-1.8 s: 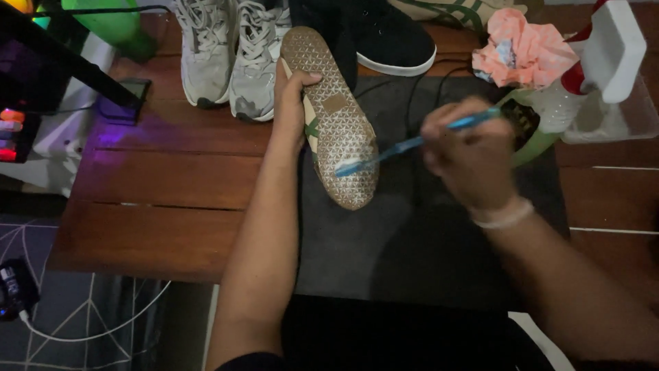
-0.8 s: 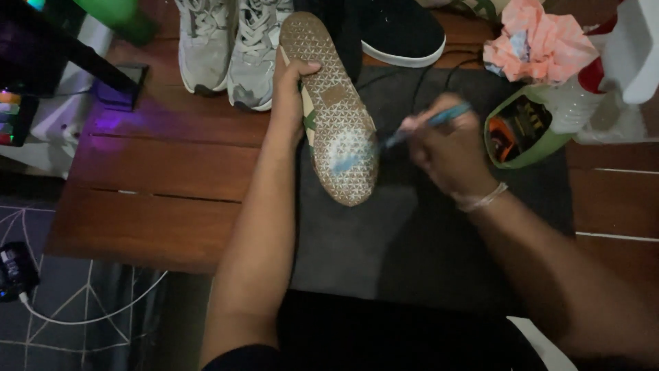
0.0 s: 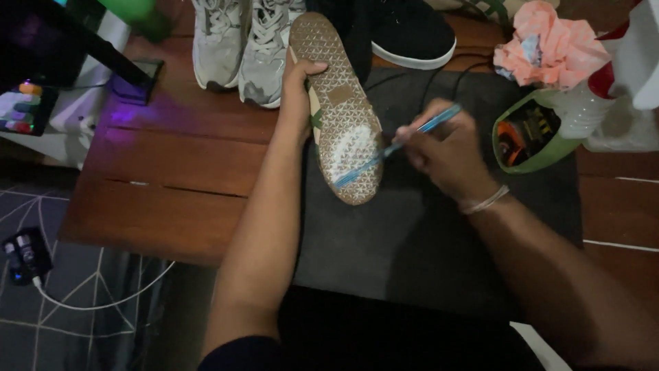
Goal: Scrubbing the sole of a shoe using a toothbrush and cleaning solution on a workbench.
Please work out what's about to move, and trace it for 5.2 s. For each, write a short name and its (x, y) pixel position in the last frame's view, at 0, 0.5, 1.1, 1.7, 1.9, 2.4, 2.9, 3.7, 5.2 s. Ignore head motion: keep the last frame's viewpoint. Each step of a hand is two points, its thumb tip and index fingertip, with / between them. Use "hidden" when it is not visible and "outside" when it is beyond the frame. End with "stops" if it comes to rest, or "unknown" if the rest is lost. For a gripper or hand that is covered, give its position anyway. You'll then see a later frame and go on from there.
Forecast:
blue toothbrush: (397, 145) (441, 115) (404, 153) (448, 114) (399, 151) (436, 121) (445, 122) (430, 141) (431, 132)
left hand: (320, 67)/(316, 39) (317, 71)/(318, 51) (320, 71)/(320, 45) (324, 68)/(323, 47) (321, 70)/(320, 48) (324, 69)/(323, 47) (324, 67)/(325, 52) (324, 68)/(324, 42) (325, 67)/(325, 42)
right hand: (406, 124)/(422, 128) (442, 103)/(457, 107) (406, 136)/(425, 131) (447, 102)/(462, 108) (404, 134)/(420, 134) (437, 108)/(454, 115) (443, 111)/(461, 113) (427, 125)/(450, 126) (431, 119)/(450, 120)

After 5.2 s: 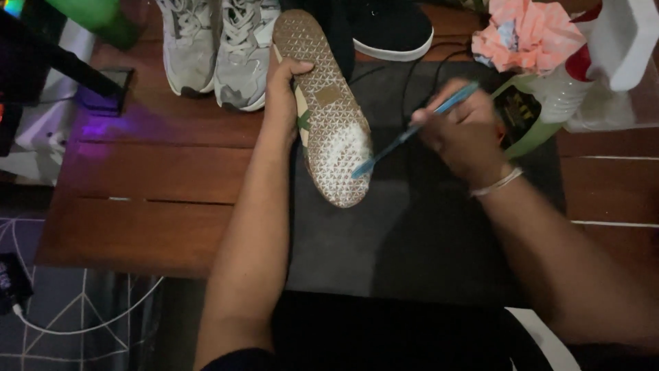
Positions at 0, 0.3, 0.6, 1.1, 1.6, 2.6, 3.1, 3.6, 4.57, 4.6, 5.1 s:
blue toothbrush: (415, 129) (380, 132) (386, 108) (402, 92) (399, 127) (394, 108) (391, 134) (389, 109) (375, 123) (375, 134) (387, 128)
left hand: (304, 67)/(302, 41) (302, 71)/(299, 38) (303, 64)/(295, 32) (305, 61)/(287, 30) (303, 62)/(288, 31) (305, 62)/(291, 31) (306, 62)/(289, 33) (306, 63)/(290, 33) (305, 64)/(301, 34) stops
right hand: (414, 116)/(433, 115) (378, 114)/(393, 112) (388, 87)/(395, 89) (407, 72)/(418, 70) (400, 103)/(413, 98) (400, 96)/(412, 94) (395, 110)/(407, 104) (398, 98)/(408, 96) (381, 112)/(397, 115) (381, 119)/(395, 119) (390, 112)/(400, 114)

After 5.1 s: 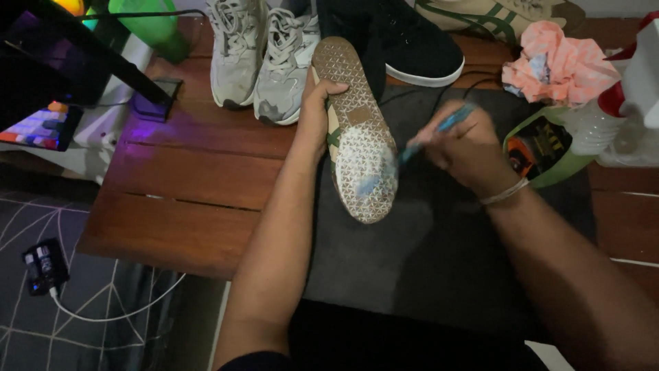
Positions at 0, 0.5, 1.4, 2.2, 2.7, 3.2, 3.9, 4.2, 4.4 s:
blue toothbrush: (415, 148) (412, 139) (426, 146) (427, 130) (440, 120) (448, 112) (402, 141) (423, 138) (405, 153)
left hand: (340, 86)/(337, 56) (338, 87)/(337, 59) (333, 84)/(341, 77) (336, 84)/(344, 79) (335, 84)/(341, 73) (334, 86)/(335, 68) (335, 81)/(340, 68) (336, 85)/(335, 65) (335, 89)/(335, 71)
right hand: (419, 134)/(428, 136) (421, 125)/(433, 127) (429, 119)/(440, 123) (439, 104)/(447, 108) (449, 97)/(456, 102) (457, 92)/(462, 97) (413, 122)/(421, 125) (427, 117)/(435, 122) (407, 132)/(417, 135)

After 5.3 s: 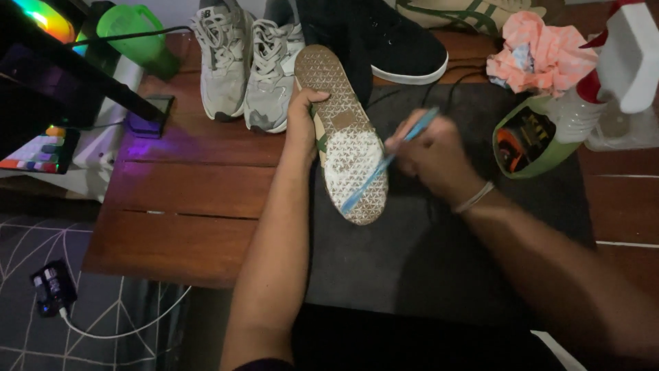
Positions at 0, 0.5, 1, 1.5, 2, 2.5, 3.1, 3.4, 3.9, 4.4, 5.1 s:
blue toothbrush: (389, 160) (395, 153) (395, 150) (386, 154) (392, 144) (397, 140) (430, 123) (412, 143) (421, 142) (424, 144) (390, 171)
left hand: (321, 89)/(322, 73) (321, 88)/(321, 71) (321, 91)/(320, 71) (320, 91)/(321, 74) (319, 90)/(325, 80) (309, 96)/(318, 92) (313, 98)/(315, 90) (315, 98)/(315, 92) (317, 96)/(317, 90) (317, 94)/(319, 83) (317, 95)/(316, 88)
right hand: (390, 137)/(404, 135) (398, 129)/(408, 133) (401, 126)/(411, 126) (389, 134)/(399, 134) (397, 123)/(408, 125) (399, 120)/(410, 122) (427, 107)/(436, 111) (408, 128)/(422, 127) (411, 129)/(426, 127) (413, 134)/(433, 131) (385, 156)/(400, 153)

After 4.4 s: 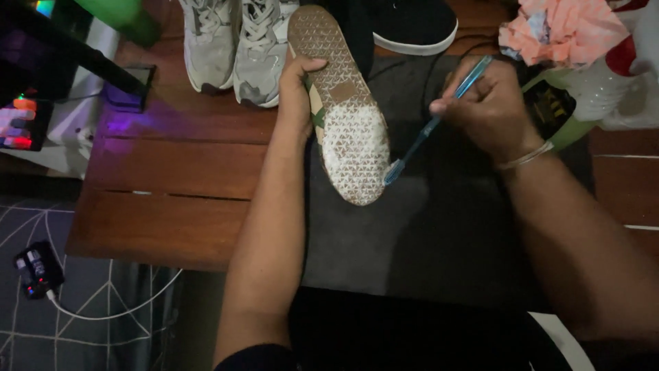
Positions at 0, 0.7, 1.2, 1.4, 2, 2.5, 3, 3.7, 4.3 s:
blue toothbrush: (437, 121) (398, 150) (410, 130) (428, 111) (390, 140) (398, 124) (414, 111) (402, 135) (426, 119)
right hand: (425, 109)/(447, 107) (393, 133)/(409, 131) (407, 113)/(425, 112) (426, 93)/(445, 94) (391, 120)/(404, 118) (403, 101)/(416, 105) (419, 93)/(432, 94) (403, 112)/(418, 110) (422, 102)/(434, 103)

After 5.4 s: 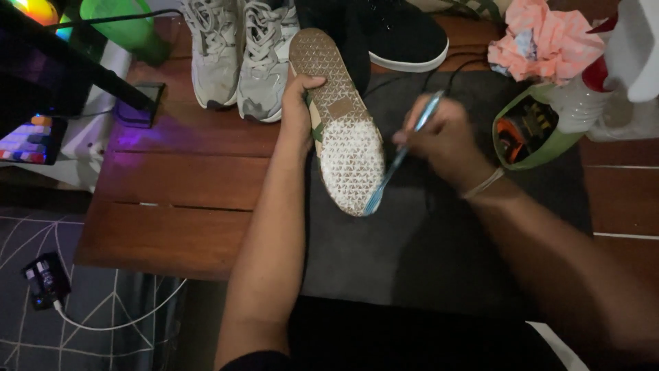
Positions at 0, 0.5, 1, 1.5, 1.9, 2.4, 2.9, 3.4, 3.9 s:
blue toothbrush: (403, 153) (406, 150) (392, 152) (391, 148) (398, 139) (396, 141) (404, 135) (413, 117) (413, 118)
right hand: (395, 136)/(411, 131) (396, 134)/(414, 129) (383, 134)/(397, 126) (390, 128)/(401, 122) (395, 118)/(408, 114) (398, 119)/(408, 114) (403, 118)/(414, 112) (409, 100)/(421, 99) (414, 102)/(430, 102)

